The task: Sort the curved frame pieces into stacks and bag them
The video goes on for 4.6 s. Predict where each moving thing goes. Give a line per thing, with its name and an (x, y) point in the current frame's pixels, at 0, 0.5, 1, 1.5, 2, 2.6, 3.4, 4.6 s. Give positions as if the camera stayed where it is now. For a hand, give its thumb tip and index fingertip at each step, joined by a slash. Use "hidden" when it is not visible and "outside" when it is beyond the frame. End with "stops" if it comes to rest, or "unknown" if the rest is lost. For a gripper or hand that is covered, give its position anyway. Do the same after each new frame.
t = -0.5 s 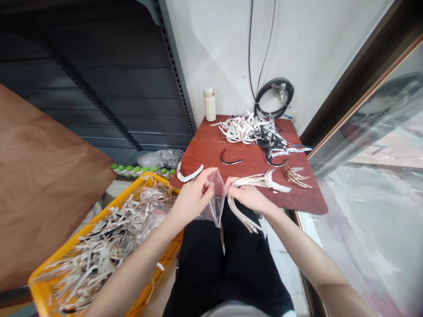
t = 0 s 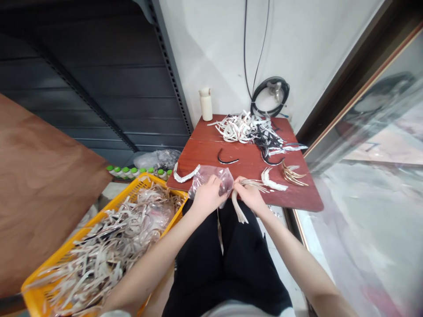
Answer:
clear plastic zip bag: (210, 180) (215, 180) (221, 174) (225, 171) (224, 177) (227, 184) (210, 204) (209, 231)
bundle of long white curved pieces: (236, 191) (250, 188) (241, 188) (247, 187) (248, 191) (243, 188) (224, 205) (228, 223)
left hand: (224, 192)/(221, 187) (231, 196)/(227, 186) (232, 186)/(230, 181) (240, 192)/(243, 180) (241, 198)/(248, 185) (224, 197)/(224, 200) (214, 208)/(214, 215) (217, 211)/(226, 203)
right hand: (236, 183)/(237, 188) (243, 179)/(240, 182) (237, 179)/(237, 182) (248, 181)/(244, 181) (251, 188)/(245, 186) (249, 193)/(248, 184) (231, 206)/(226, 197) (241, 215)/(237, 204)

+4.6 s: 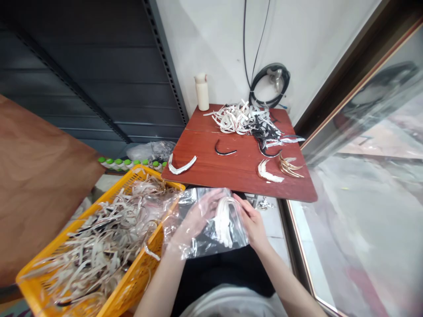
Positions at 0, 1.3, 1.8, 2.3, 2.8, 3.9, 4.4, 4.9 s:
clear plastic zip bag: (205, 222) (211, 226) (204, 223) (201, 259) (203, 243) (204, 196) (196, 192) (105, 243)
bundle of long white curved pieces: (223, 214) (204, 224) (191, 231) (187, 279) (192, 258) (204, 210) (196, 208) (114, 256)
right hand: (237, 207)/(233, 196) (224, 225)/(220, 206) (246, 214)/(247, 207) (219, 227)/(224, 216) (222, 214)/(228, 212) (198, 175)/(199, 178) (222, 174)/(223, 176) (229, 183)/(228, 185)

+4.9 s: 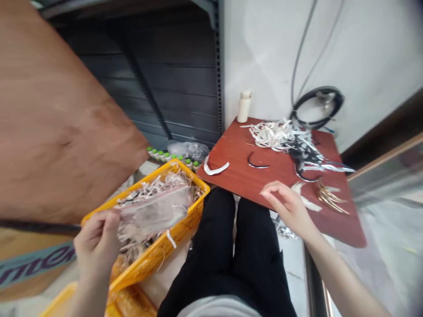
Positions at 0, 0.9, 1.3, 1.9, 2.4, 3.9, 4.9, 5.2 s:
white curved frame piece: hidden hidden hidden hidden hidden (243, 184) (247, 192) (248, 194)
white curved frame piece: hidden hidden hidden hidden hidden (280, 155) (256, 174) (246, 182)
right hand: (263, 194)/(261, 196) (223, 218)/(224, 219) (224, 223)/(225, 227) (250, 202)/(249, 207) (262, 145)/(260, 145) (243, 180)/(241, 183) (262, 173)/(256, 166) (252, 187)/(247, 186)

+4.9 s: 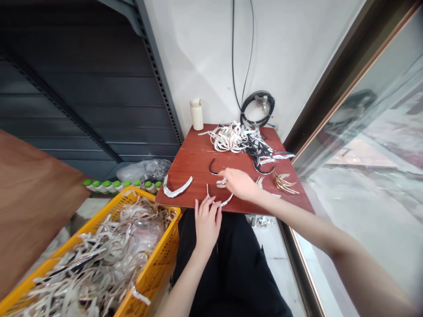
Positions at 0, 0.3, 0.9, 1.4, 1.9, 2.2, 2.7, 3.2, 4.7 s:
white curved frame piece: (222, 183) (215, 194) (225, 199) stops
black curved frame piece: (213, 172) (213, 172) (213, 172) (214, 171) (234, 174) (234, 174) (234, 174) (234, 173) (240, 174)
black curved frame piece: (263, 173) (263, 173) (263, 173) (263, 173) (262, 172) (260, 168) (229, 171) (234, 170) (240, 172)
left hand: (219, 209)/(222, 203) (220, 209)/(219, 200) (220, 209)/(223, 200) (222, 206)/(223, 201) (221, 206)/(226, 199) (222, 207)/(226, 198) (221, 207)/(226, 199) (223, 206)/(226, 197) (223, 206)/(224, 194)
right hand: (227, 180)/(221, 175) (221, 197)/(217, 197) (223, 180)/(221, 176) (220, 171)/(219, 171) (260, 169)/(260, 169) (262, 169)/(263, 170) (235, 170)/(234, 174) (240, 173)/(239, 175) (263, 194)/(265, 196)

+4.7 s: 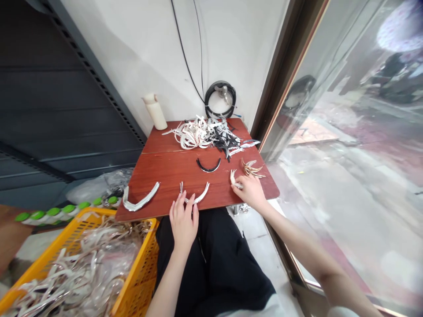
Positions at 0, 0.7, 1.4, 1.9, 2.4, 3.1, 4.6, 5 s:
stack of gold curved pieces: (251, 170) (251, 170) (251, 170) (249, 170) (245, 170) (246, 171) (247, 169) (252, 161)
right hand: (233, 186)/(236, 187) (254, 167)/(255, 169) (254, 170)/(255, 172) (256, 167)/(258, 171) (241, 173)/(242, 176) (250, 171)/(252, 173) (246, 174)/(249, 171) (254, 166)/(252, 161)

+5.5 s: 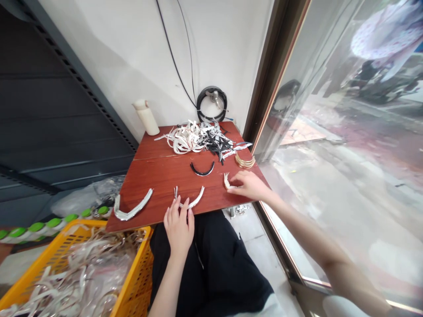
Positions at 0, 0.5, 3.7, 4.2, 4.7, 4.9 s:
stack of short cream curved pieces: (229, 187) (247, 186) hidden hidden hidden hidden
cream curved frame piece: hidden hidden (185, 141) (183, 128) (196, 160) (195, 171)
right hand: (231, 186)/(232, 182) (256, 188)/(254, 192) (182, 144)/(185, 142) (180, 117)/(183, 125) (198, 142)/(199, 146) (199, 153)/(198, 155)

